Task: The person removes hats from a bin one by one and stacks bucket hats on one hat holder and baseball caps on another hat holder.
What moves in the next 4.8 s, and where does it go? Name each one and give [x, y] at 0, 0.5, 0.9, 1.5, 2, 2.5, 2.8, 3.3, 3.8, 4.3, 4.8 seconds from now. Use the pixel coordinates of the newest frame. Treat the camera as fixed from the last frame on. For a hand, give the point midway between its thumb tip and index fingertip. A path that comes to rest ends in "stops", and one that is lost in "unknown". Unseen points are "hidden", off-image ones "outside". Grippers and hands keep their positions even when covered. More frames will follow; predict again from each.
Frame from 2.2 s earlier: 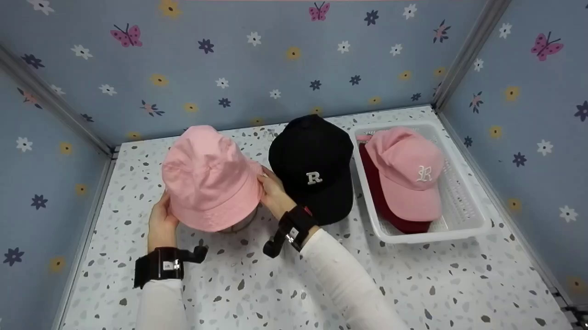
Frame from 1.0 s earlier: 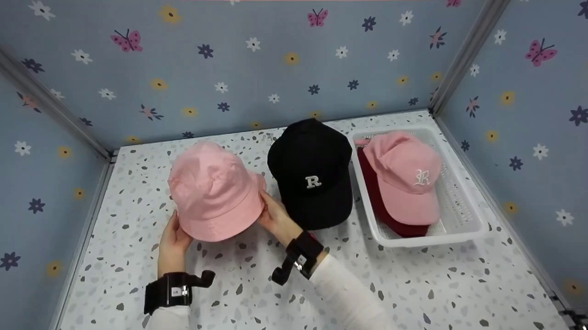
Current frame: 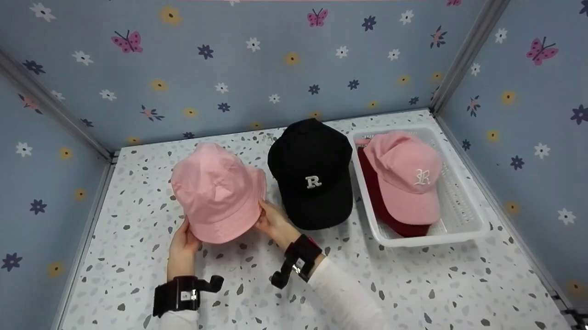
left hand: [185, 209] [175, 215] [164, 212] [212, 201] [288, 193] [341, 195] [359, 198] [367, 206] [363, 211] [369, 215] [369, 215]
right hand: [250, 193] [248, 204] [253, 204] [296, 180] [357, 148] [398, 134] [408, 128] [422, 131] [423, 139] [421, 148] [424, 147]

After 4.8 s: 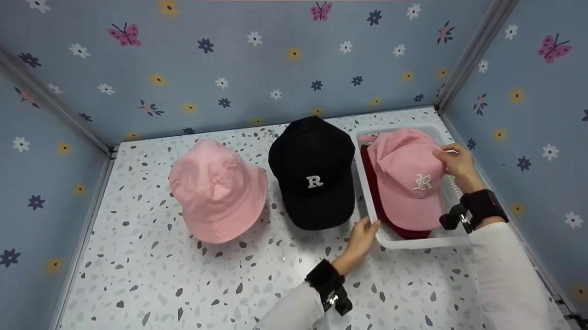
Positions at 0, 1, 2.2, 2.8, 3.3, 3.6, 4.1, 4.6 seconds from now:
pink baseball cap with white R: [409, 179] [416, 169] [401, 173] [392, 171] [383, 158] [376, 151] [370, 149] [369, 147]
left hand: [371, 216] [364, 209] [358, 200] [346, 199] [335, 192] [329, 187] [326, 189] [301, 154]
right hand: [429, 147] [450, 134] [446, 137] [441, 136] [443, 140] [423, 153] [394, 174] [395, 168]

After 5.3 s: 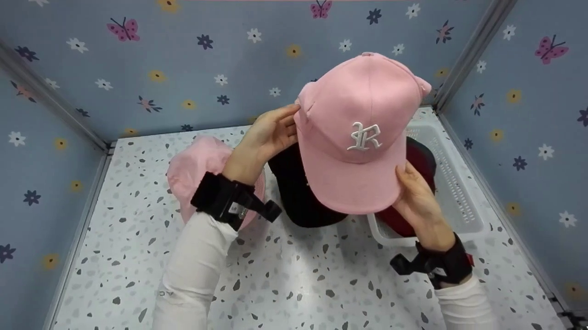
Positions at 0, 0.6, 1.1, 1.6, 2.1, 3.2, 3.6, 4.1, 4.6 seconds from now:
pink baseball cap with white R: [358, 134] [326, 126] [319, 135] [315, 148] [315, 159] [313, 167] stops
left hand: [295, 101] [267, 94] [263, 107] [263, 122] [266, 138] [267, 154] stops
right hand: [388, 158] [357, 147] [348, 153] [345, 164] [344, 173] [341, 186] [346, 168] [340, 136] [338, 141]

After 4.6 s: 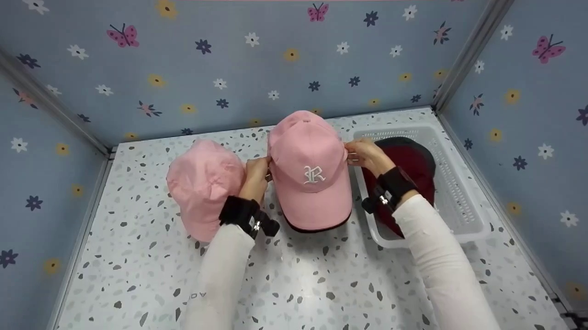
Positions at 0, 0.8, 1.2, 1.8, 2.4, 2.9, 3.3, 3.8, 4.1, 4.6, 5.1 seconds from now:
right hand: [336, 143] [331, 138] [331, 132] [331, 130] [336, 141] [335, 145] [335, 147] [335, 144] [337, 140] [336, 150] [338, 150]

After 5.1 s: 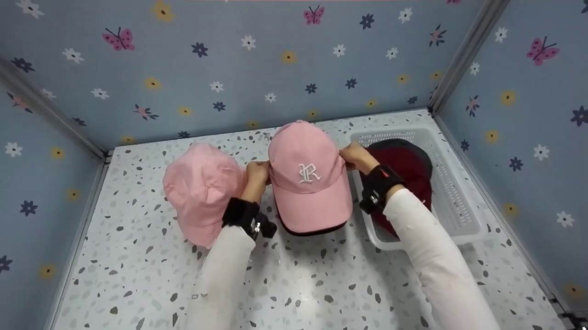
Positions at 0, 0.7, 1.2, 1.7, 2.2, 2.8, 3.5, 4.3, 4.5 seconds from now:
maroon bucket hat: [410, 177] [410, 177] [410, 177] [410, 177] [410, 177] [410, 177] [410, 177] [395, 191] [395, 190]
left hand: [265, 161] [265, 171] [264, 175] [266, 173] [261, 172] [321, 202] [360, 214] [369, 223] [369, 223]
right hand: [335, 152] [335, 159] [335, 163] [336, 160] [345, 156] [371, 141] [403, 140] [407, 152] [405, 157]

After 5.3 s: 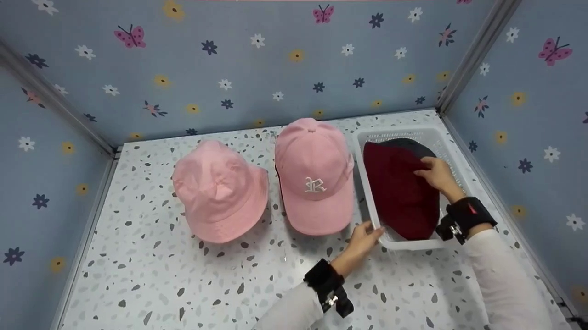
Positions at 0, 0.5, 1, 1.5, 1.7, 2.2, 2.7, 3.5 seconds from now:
maroon bucket hat: [402, 188] [405, 184] [409, 177] hidden hidden hidden [342, 171] [310, 189]
left hand: [375, 223] [374, 223] [372, 223] [363, 219] [357, 214] [320, 180] [308, 168] [278, 172]
right hand: [407, 162] [415, 156] [423, 144] [424, 135] [423, 133] [409, 130] [369, 139] [338, 147]

